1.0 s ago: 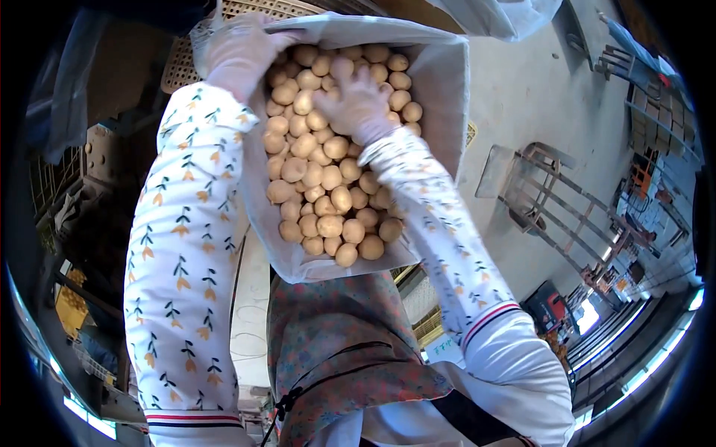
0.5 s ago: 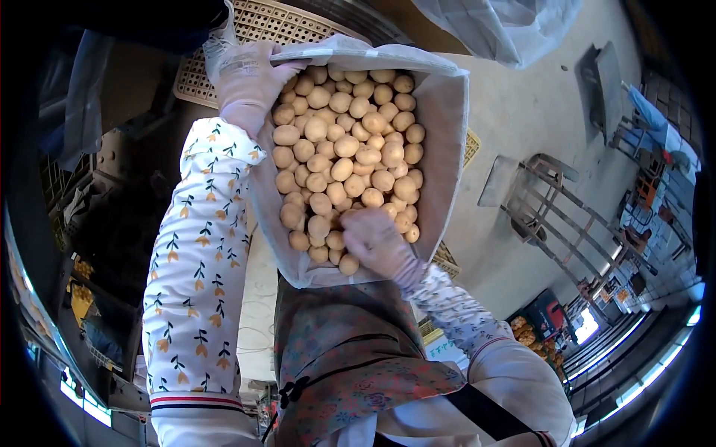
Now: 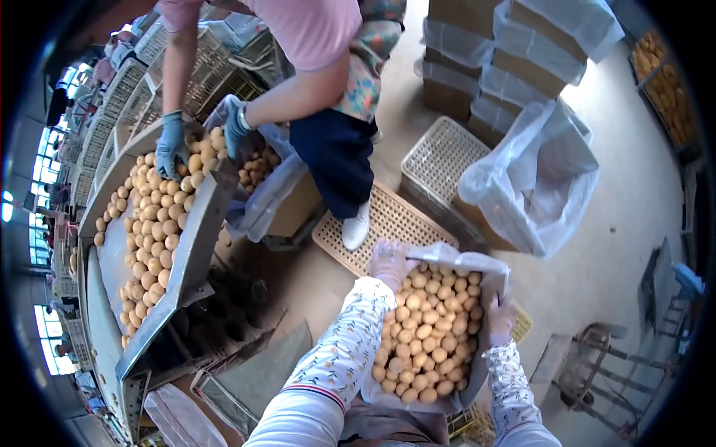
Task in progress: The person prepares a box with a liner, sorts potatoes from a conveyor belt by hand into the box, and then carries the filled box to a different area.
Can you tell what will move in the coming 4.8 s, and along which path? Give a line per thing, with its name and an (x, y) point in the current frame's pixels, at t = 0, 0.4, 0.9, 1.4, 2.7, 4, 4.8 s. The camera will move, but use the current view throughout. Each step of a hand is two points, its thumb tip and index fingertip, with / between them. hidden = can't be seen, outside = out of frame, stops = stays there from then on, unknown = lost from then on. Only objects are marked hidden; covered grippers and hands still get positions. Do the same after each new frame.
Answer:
left hand: (420, 260)/(405, 250) (417, 259)/(407, 251) (416, 258)/(401, 249) (416, 255)/(402, 244) (413, 255)/(398, 243) (409, 248)/(396, 236) (414, 255)/(398, 242)
right hand: (494, 295)/(501, 287) (447, 279)/(459, 263) (412, 348)/(418, 328) (387, 285)/(399, 265) (421, 363)/(420, 346) (413, 289)/(422, 272) (419, 373)/(422, 362)

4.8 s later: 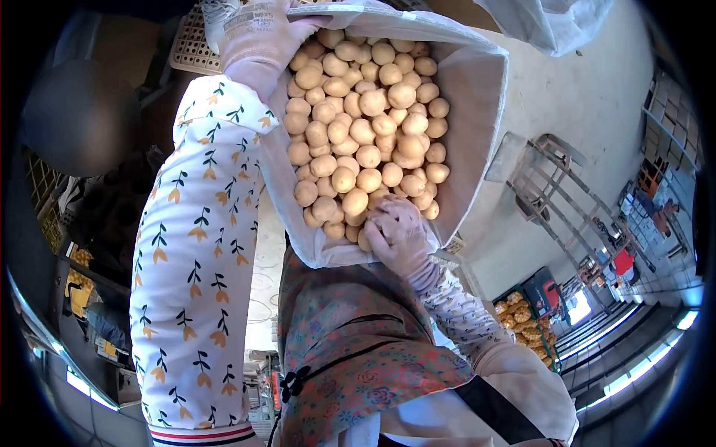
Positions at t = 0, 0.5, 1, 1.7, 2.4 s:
right hand: (374, 223)/(375, 204) (389, 119)/(402, 110) (366, 118)/(362, 95) (369, 139)/(364, 108) (366, 169)/(356, 129)

